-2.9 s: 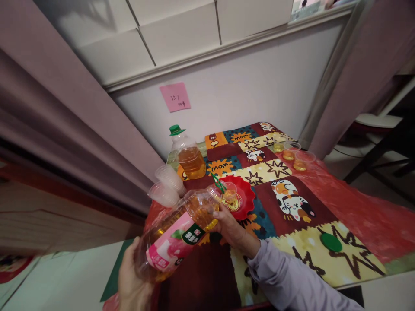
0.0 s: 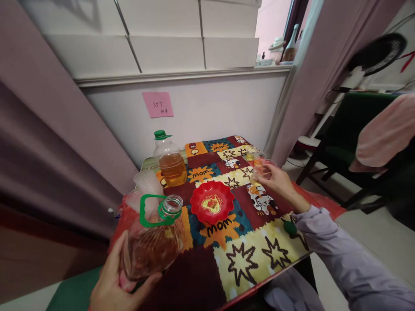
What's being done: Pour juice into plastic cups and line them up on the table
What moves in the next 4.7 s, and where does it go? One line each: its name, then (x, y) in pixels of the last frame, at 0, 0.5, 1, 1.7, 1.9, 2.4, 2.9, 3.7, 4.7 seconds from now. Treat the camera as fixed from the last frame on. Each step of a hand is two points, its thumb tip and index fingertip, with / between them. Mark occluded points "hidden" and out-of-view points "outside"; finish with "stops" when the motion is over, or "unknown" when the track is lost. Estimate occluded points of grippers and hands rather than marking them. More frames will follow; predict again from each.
open juice bottle with pink label: (153, 244) (150, 250) (147, 255) (157, 256) (156, 255) (155, 253) (154, 252) (162, 245) (162, 246)
clear plastic cup: (261, 168) (279, 177) stops
clear plastic cup: hidden hidden hidden hidden (146, 189) (146, 188) (202, 191) (213, 200) (213, 200)
right hand: (254, 178)/(258, 170) (275, 177)/(284, 171) (274, 177)/(287, 169) (144, 210)/(138, 206) (152, 190)/(142, 186) (150, 187)/(149, 189) (203, 187)/(204, 191) (201, 226)/(199, 206) (189, 242)/(182, 206)

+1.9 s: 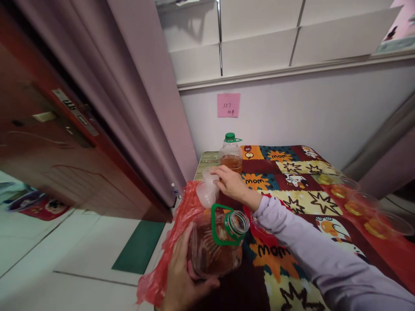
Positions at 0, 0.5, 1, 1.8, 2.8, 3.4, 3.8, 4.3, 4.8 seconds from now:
open juice bottle with pink label: (217, 244) (217, 243) (215, 240) (222, 237) (221, 237) (226, 239) (217, 239) (216, 238) (221, 238)
clear plastic cup: (211, 180) (210, 178) (265, 201) (270, 212) stops
left hand: (218, 276)/(190, 228) (219, 280)/(189, 227) (216, 268)/(191, 222) (223, 265)/(199, 218) (175, 239)/(190, 234) unknown
right hand: (215, 182)/(208, 176) (213, 179)/(212, 180) (269, 198)/(267, 202) (264, 240)/(262, 217) (254, 252)/(241, 207) (260, 239)/(244, 204) (255, 232)/(243, 206) (254, 230)/(242, 207) (255, 228)/(242, 207)

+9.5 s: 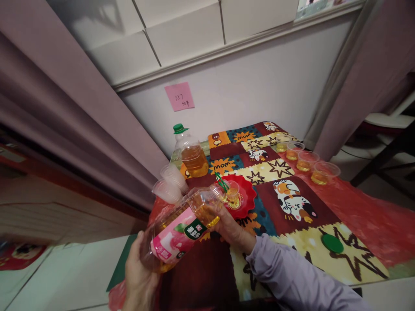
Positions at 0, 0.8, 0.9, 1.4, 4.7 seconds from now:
clear plastic cup: (231, 193) (231, 193) (231, 193) (231, 193) (333, 188)
left hand: (146, 229)/(153, 225) (151, 235)/(155, 232) (150, 237)/(154, 232) (173, 230)/(158, 213) unknown
right hand: (212, 207)/(203, 200) (208, 218)/(207, 192) (206, 221)/(205, 193) (185, 242)/(186, 208) (314, 176)/(333, 171)

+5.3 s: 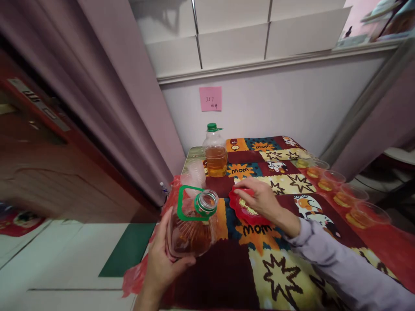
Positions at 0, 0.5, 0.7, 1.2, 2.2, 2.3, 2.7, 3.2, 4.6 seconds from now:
open juice bottle with pink label: (192, 227) (193, 228) (192, 228) (195, 226) (195, 224) (195, 224) (206, 222) (209, 218) (200, 226)
clear plastic cup: hidden hidden (189, 182) (190, 177) (250, 198) stops
left hand: (192, 256)/(171, 210) (191, 262)/(170, 213) (190, 261)/(170, 213) (193, 261)/(172, 212) (197, 252)/(174, 208) (197, 252)/(174, 207) (208, 251)/(184, 205) (197, 237)/(182, 206) (163, 231)/(165, 230)
right hand: (236, 190)/(233, 190) (190, 186)/(189, 187) (190, 186)/(191, 190) (187, 183)/(189, 183) (251, 200)/(249, 197) (252, 200)/(249, 193) (219, 256)/(216, 204) (226, 240)/(217, 203) (233, 217)/(224, 195)

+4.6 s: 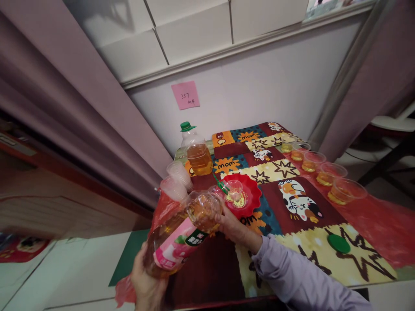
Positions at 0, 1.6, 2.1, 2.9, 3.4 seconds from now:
left hand: (147, 241)/(150, 239) (151, 235)/(151, 233) (151, 233)/(151, 232) (152, 231)/(153, 228) (153, 229)/(156, 226)
right hand: (211, 218)/(207, 194) (214, 209)/(205, 198) (215, 209)/(206, 197) (215, 207)/(206, 197) (215, 205)/(204, 198)

